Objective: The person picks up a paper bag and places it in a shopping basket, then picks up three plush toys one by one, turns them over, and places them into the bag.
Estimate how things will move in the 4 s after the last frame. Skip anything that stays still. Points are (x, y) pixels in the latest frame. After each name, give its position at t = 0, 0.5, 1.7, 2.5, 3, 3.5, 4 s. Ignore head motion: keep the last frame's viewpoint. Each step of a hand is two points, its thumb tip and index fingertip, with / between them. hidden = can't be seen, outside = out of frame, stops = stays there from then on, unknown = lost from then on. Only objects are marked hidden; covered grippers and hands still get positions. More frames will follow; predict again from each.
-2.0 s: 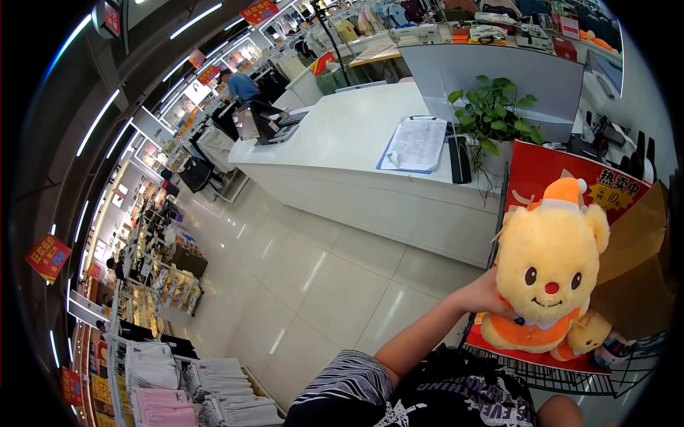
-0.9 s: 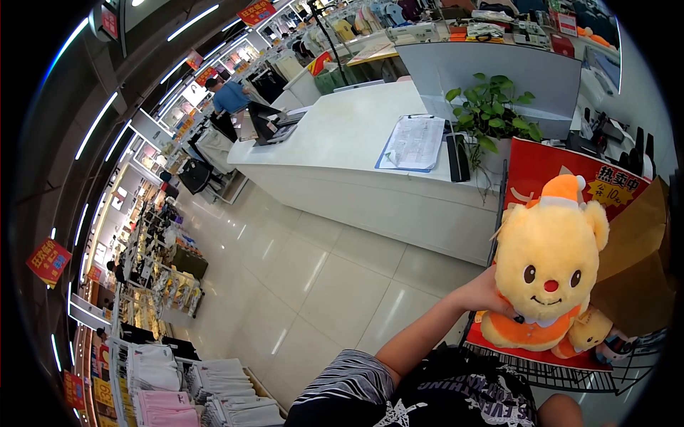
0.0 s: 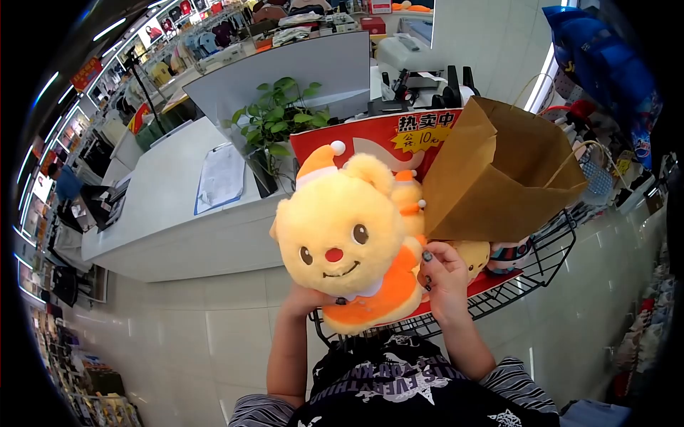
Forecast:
yellow plush bear in orange outfit: (347, 248) (365, 249) (383, 260) (441, 299) (499, 304) (530, 33) (557, 137)
left hand: (338, 300)/(336, 259) (343, 304)/(345, 261) (362, 303)/(353, 239) (446, 314)/(473, 279) (523, 281)/(533, 271) unknown
right hand: (430, 252)/(424, 247) (420, 261)/(411, 247) (371, 292)/(425, 242) (504, 316)/(493, 274) (557, 310)/(554, 291) unknown

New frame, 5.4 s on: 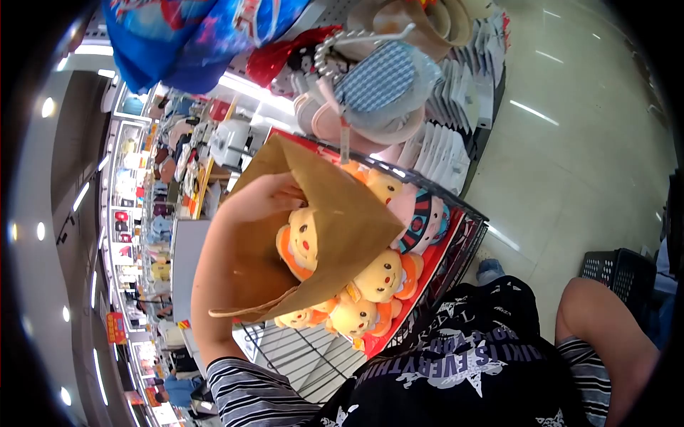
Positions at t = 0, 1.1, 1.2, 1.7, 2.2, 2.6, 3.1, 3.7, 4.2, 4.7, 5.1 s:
yellow plush bear in orange outfit: (302, 241) (272, 276) stops
yellow plush bear in orange outfit: (358, 318) (358, 318) (358, 318) (358, 317) (305, 351) (333, 358) (346, 341) (314, 359) (300, 356) (298, 347) (297, 342)
left hand: (296, 205)/(309, 188) (280, 335)/(281, 326) (293, 335)/(293, 326) (334, 332)/(330, 327) (287, 378)/(287, 374) (280, 401)/(279, 394) (311, 410)/(304, 398) (327, 392)/(320, 378) (308, 386)/(303, 380) (314, 388)/(305, 376) (315, 388)/(303, 378)

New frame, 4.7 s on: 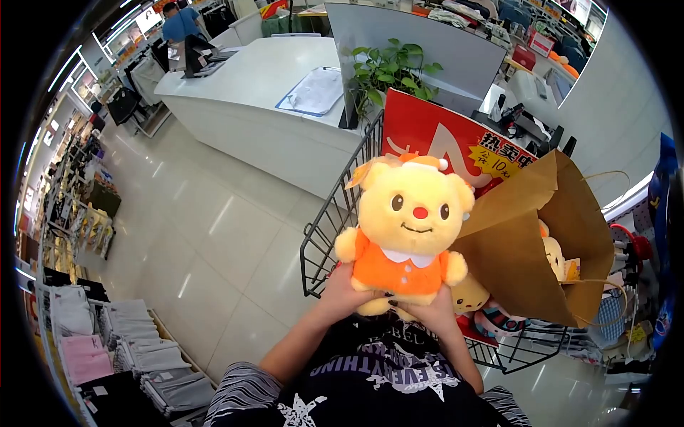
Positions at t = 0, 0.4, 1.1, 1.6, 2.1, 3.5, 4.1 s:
yellow plush bear in orange outfit: (406, 233) (412, 229) (409, 223) (401, 226) (424, 241) (404, 245) (401, 250)
left hand: (389, 294)/(381, 261) (387, 295)/(379, 260) (362, 264)/(361, 259) (362, 267)/(368, 266) (384, 278)/(391, 278) (354, 265)/(352, 254) (346, 258)/(344, 250)
right hand: (396, 304)/(411, 268) (409, 290)/(417, 265) (396, 293)/(410, 271) (392, 299)/(408, 274) (406, 288)/(415, 264) (403, 289)/(412, 262) (402, 295)/(410, 268)

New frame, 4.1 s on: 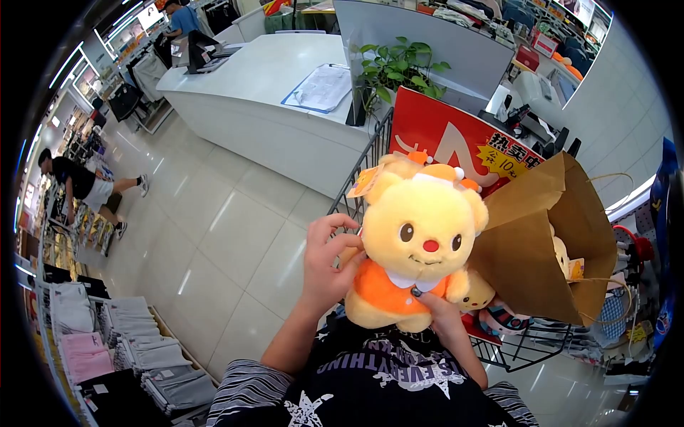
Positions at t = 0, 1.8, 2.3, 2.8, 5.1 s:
yellow plush bear in orange outfit: (415, 248) hidden hidden hidden (571, 249)

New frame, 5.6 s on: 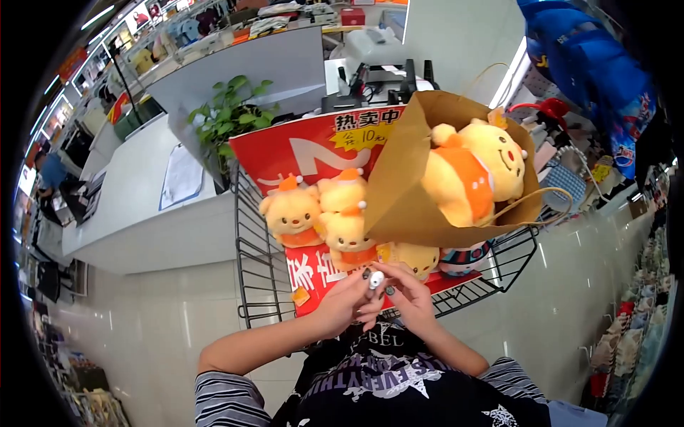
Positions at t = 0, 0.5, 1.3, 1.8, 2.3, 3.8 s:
yellow plush bear in orange outfit: (476, 171) (476, 171) (476, 171) (476, 171) (476, 171) (510, 278)
brown paper bag: (449, 173) (449, 173) (449, 173) (449, 173) (449, 173) (470, 265)
small white gadget: (376, 280) (375, 280) (378, 281) (370, 289) (408, 278) hidden
left hand: (371, 276)/(376, 292) (370, 275)/(379, 293) (319, 282)/(327, 291) (321, 289)/(326, 297) (347, 275)/(346, 274) unknown
right hand: (386, 290)/(380, 264) (382, 283)/(374, 271) (379, 288)/(381, 275) (370, 294)/(371, 282) (407, 284)/(407, 274) (442, 294)/(437, 287)

